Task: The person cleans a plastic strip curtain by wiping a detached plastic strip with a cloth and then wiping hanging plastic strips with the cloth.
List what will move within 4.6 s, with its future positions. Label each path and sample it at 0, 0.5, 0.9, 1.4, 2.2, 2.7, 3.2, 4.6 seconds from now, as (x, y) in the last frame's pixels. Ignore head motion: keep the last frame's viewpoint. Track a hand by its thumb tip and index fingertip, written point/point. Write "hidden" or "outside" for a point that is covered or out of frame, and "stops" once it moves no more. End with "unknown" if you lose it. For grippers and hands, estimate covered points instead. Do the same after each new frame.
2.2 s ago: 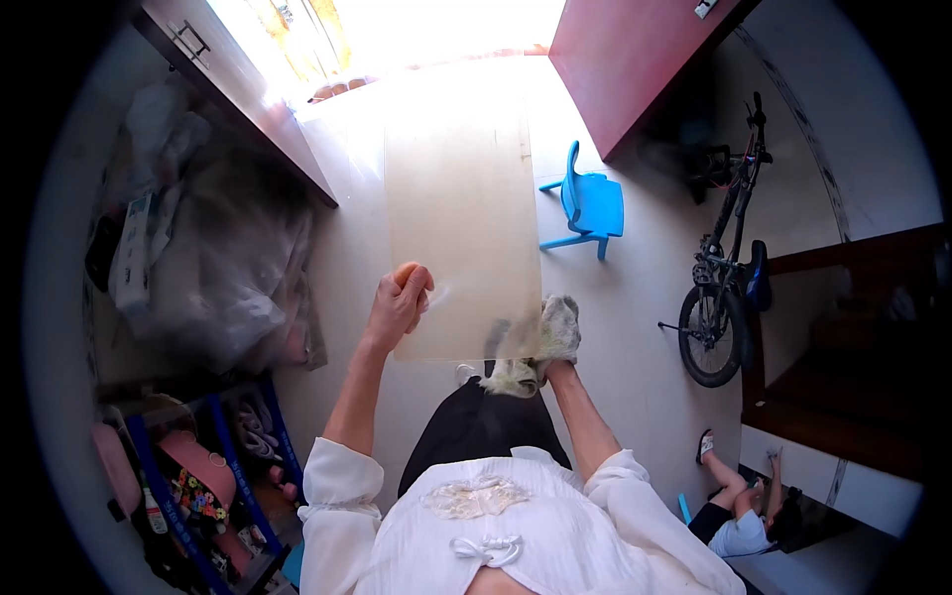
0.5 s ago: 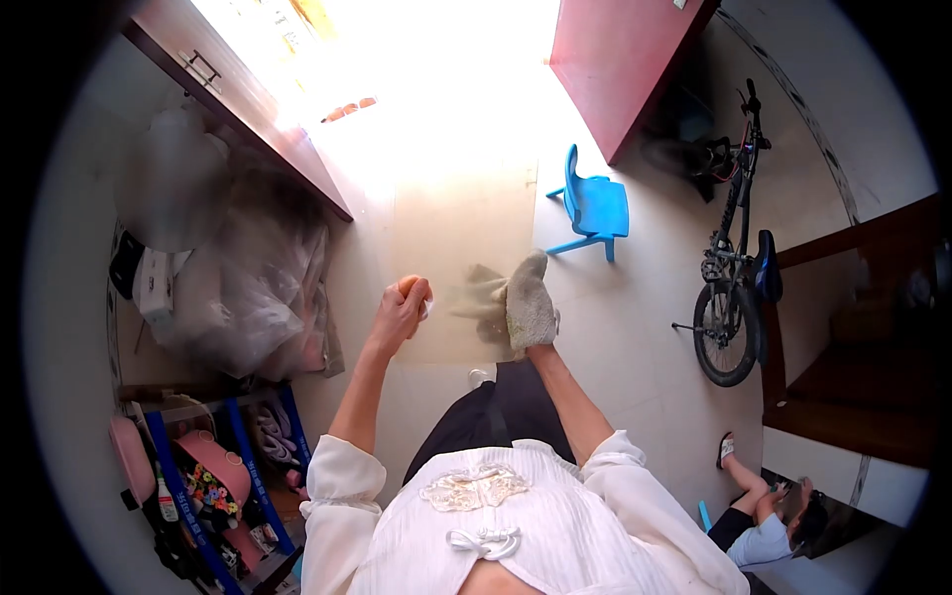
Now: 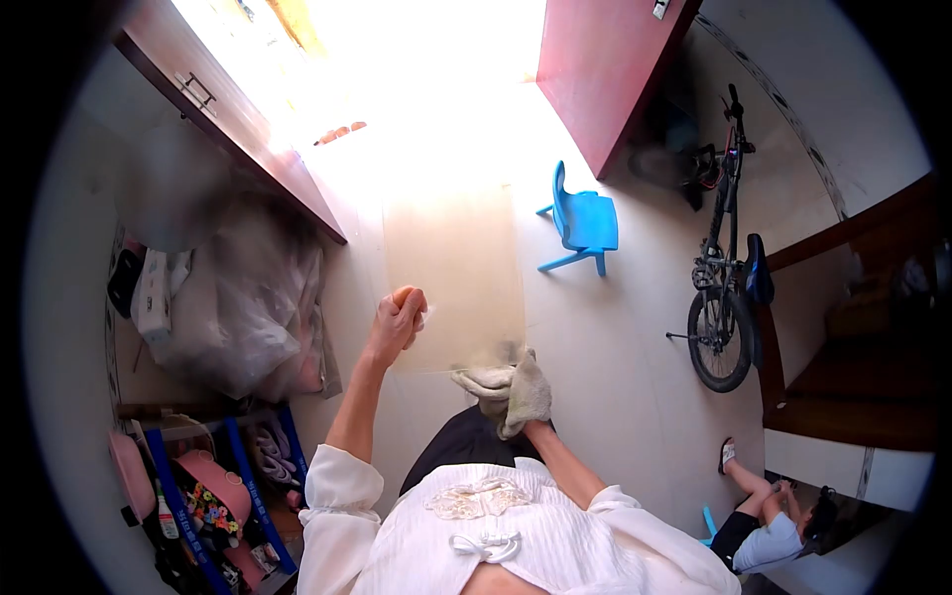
grey-green cloth: (512, 393) (506, 249) (509, 367) (521, 109) (481, 224) (518, 260) (458, 85) (561, 61)
clear plastic curtain strip: (451, 231) (446, 237) (438, 225) (447, 209) (423, 231) (415, 201) (429, 179) (372, 12)
left hand: (418, 288)/(419, 312) (409, 297)/(411, 323) (399, 295)/(399, 320) (409, 318)/(410, 344) (397, 318)/(400, 344) (375, 301)/(376, 326) (405, 297)/(402, 314) (430, 40)/(452, 44)
right hand: (528, 364)/(517, 358) (532, 252)/(507, 245) (516, 351)/(505, 333) (490, 108)/(487, 96) (467, 221)/(470, 199) (523, 241)/(508, 238) (442, 82)/(438, 83) (563, 54)/(556, 44)

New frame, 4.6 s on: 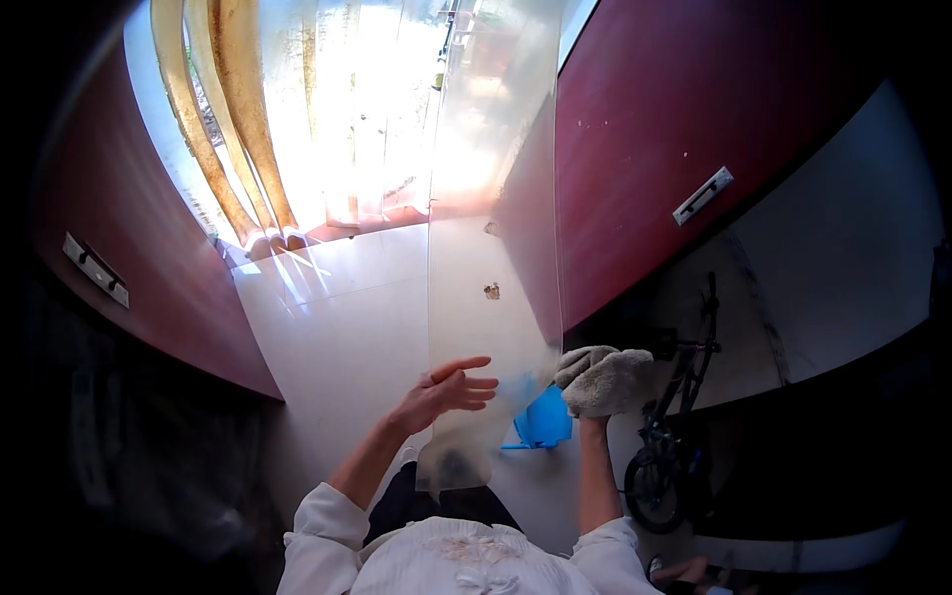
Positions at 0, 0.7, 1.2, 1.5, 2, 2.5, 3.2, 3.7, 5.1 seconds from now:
grey-green cloth: (604, 381) (528, 274) (589, 293) (610, 285) (537, 271) (528, 294) (549, 278) (549, 288) (531, 286)
clear plastic curtain strip with brown stains: (494, 216) (554, 123) (613, 126) (588, 116) (534, 110) (533, 151) (554, 131) (555, 135) (539, 137)
left hand: (463, 371)/(487, 363) (450, 298)/(481, 277) (505, 217)/(538, 220) (501, 215)/(535, 211) (480, 220)/(513, 223) (455, 234)/(499, 238) (491, 231)/(518, 227) (484, 239)/(512, 237) (467, 233)/(497, 233)
right hand: (607, 369)/(603, 348) (546, 268)/(527, 254) (602, 287)/(594, 267) (609, 299)/(593, 272) (549, 265)/(530, 253) (545, 273)/(551, 261) (558, 273)/(538, 255) (568, 288)/(545, 265) (496, 287)/(512, 256)

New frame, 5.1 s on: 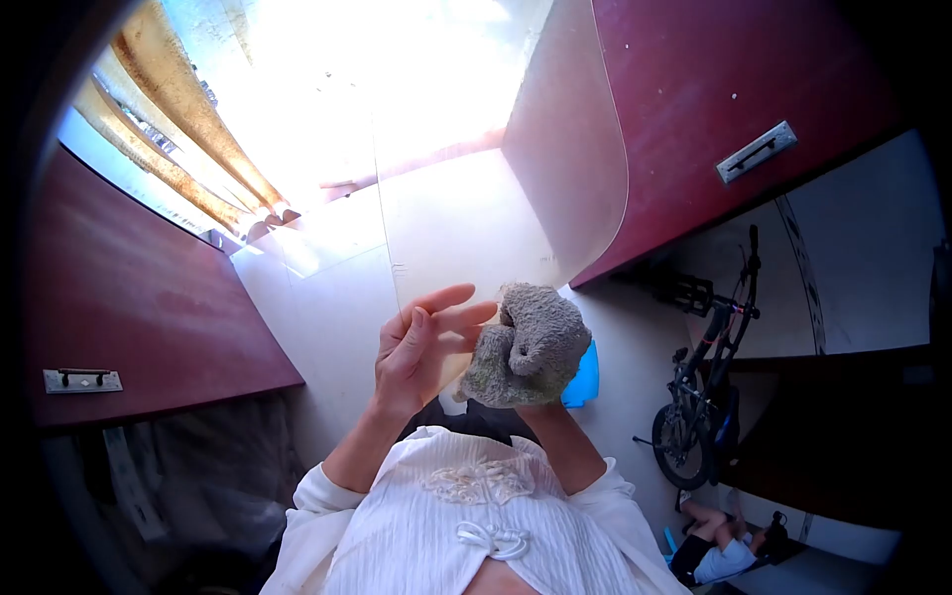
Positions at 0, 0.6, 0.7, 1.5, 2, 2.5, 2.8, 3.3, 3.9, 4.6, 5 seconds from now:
grey-green cloth: (527, 347) (544, 342) (566, 324) (390, 352) (332, 344) (398, 359) (421, 341) (408, 346) (431, 322) (530, 356) (499, 377)
clear plastic curtain strip with brown stains: (494, 178) (476, 179) (477, 169) (461, 160) (501, 178) (493, 189) (515, 210) (524, 218) (516, 212) (513, 221) (491, 218)
left hand: (416, 309)/(466, 289) (395, 275)/(438, 258) (386, 260)/(430, 245) (327, 280)/(348, 257) (297, 314)/(323, 302) (475, 372)/(469, 341) (435, 338)/(427, 316) (418, 330)/(413, 309) (431, 302)/(441, 280) (548, 359)/(541, 348) (490, 327)/(513, 332)
right hand: (479, 349)/(497, 305) (560, 321)/(570, 303) (628, 285)/(624, 279) (413, 332)/(380, 291) (410, 272)/(369, 300) (418, 265)/(385, 295) (439, 286)/(395, 304) (450, 301)/(398, 322) (609, 310)/(506, 325) (571, 326)/(584, 350) (562, 324)/(577, 350)

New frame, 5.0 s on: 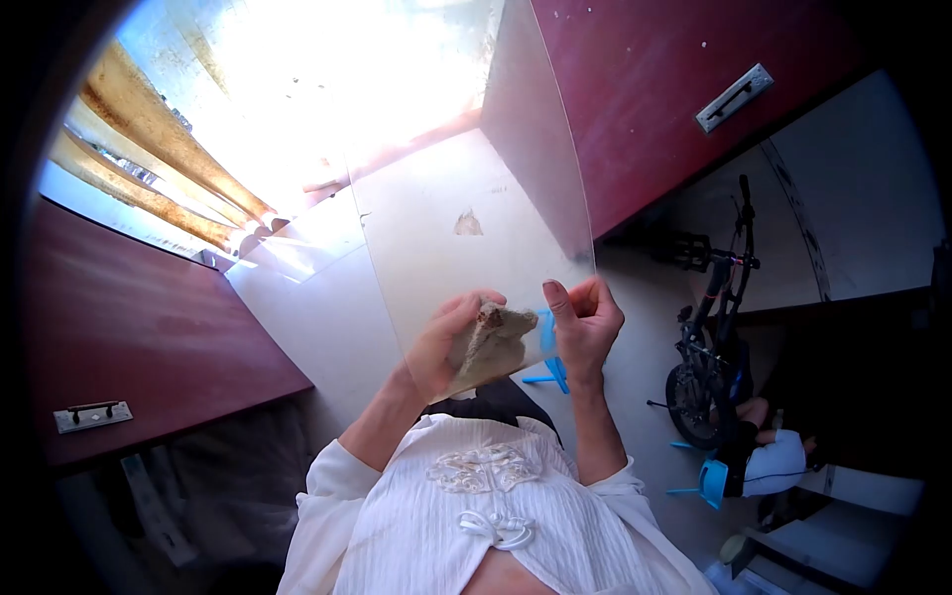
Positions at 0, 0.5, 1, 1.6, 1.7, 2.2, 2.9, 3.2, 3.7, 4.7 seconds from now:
grey-green cloth: (491, 345) (480, 329) (475, 291) (459, 300) (457, 267) (463, 279) (460, 291) (456, 300) (463, 311) (341, 272)
clear plastic curtain strip with brown stains: (461, 186) (447, 163) (457, 133) (451, 126) (458, 120) (453, 125) (449, 136) (453, 132) (451, 140) (456, 109)
left hand: (475, 295)/(499, 298) (464, 292)/(489, 288) (471, 259)/(495, 228) (442, 269)/(474, 260) (437, 240)/(470, 232) (451, 257)/(481, 252) (477, 271)/(479, 266) (478, 277)/(485, 283) (474, 275)/(502, 278) (325, 230)/(328, 226)
right hand: (548, 282)/(568, 309) (539, 269)/(573, 253) (524, 273)/(568, 247) (498, 246)/(512, 252) (499, 254)/(518, 268) (521, 244)/(544, 275) (516, 255)/(534, 289) (516, 262)/(531, 292) (523, 270)/(538, 297) (498, 274)/(484, 243)

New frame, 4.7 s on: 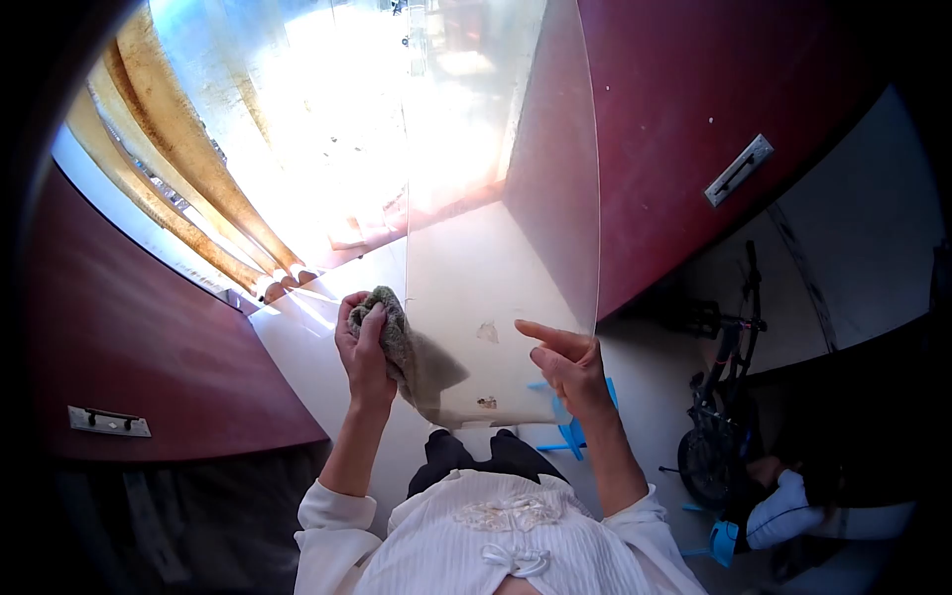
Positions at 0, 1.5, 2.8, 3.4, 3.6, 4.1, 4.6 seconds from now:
grey-green cloth: (396, 342) (494, 377) (484, 373) (502, 368) (516, 404) (496, 412) (485, 415)
clear plastic curtain strip with brown stains: (503, 208) (495, 221) (494, 239) (495, 249) (491, 262) (499, 287) (500, 286)
left hand: (384, 304)/(385, 301) (485, 371)/(502, 354) (460, 345)/(502, 345) (518, 368)/(526, 353) (527, 400)/(534, 393) (486, 406)/(509, 400) (485, 432)/(504, 404)
right hand: (533, 354)/(522, 327) (564, 334)/(559, 347) (548, 350)/(548, 364) (543, 363)/(564, 389) (538, 363)/(557, 390) (543, 359)/(564, 388) (546, 364)/(567, 393)

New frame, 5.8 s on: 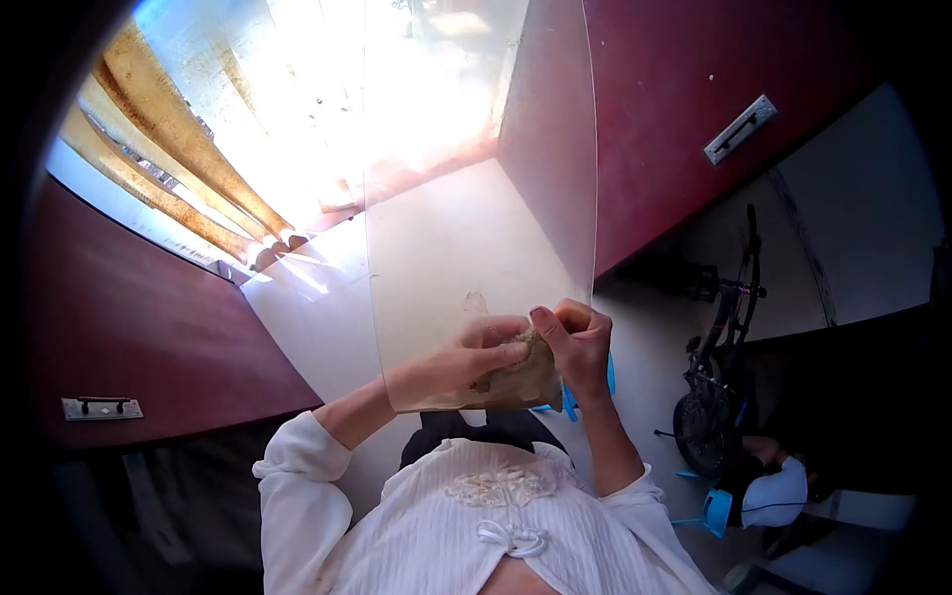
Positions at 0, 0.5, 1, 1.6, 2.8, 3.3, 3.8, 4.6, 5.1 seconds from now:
grey-green cloth: (521, 372) (483, 349) (525, 359) (515, 397) (358, 366) (414, 323) (441, 297) (657, 250) (664, 58)
clear plastic curtain strip with brown stains: (480, 201) (494, 204) (498, 218) (500, 228) (482, 159) (481, 193) (508, 198) (714, 101) (704, 14)
left hand: (525, 349)/(534, 358) (470, 358)/(496, 341) (515, 365)/(530, 354) (500, 401)/(529, 380) (431, 349)/(420, 339) (440, 286)/(440, 281) (441, 286)/(437, 270) (650, 210)/(649, 208) (678, 53)/(677, 43)
right hand: (534, 308)/(553, 338) (559, 296)/(571, 326) (561, 286)/(572, 317) (567, 292)/(577, 314) (498, 288)/(459, 288) (509, 287)/(481, 294) (556, 272)/(536, 297) (774, 157)/(765, 188) (787, 42)/(800, 68)

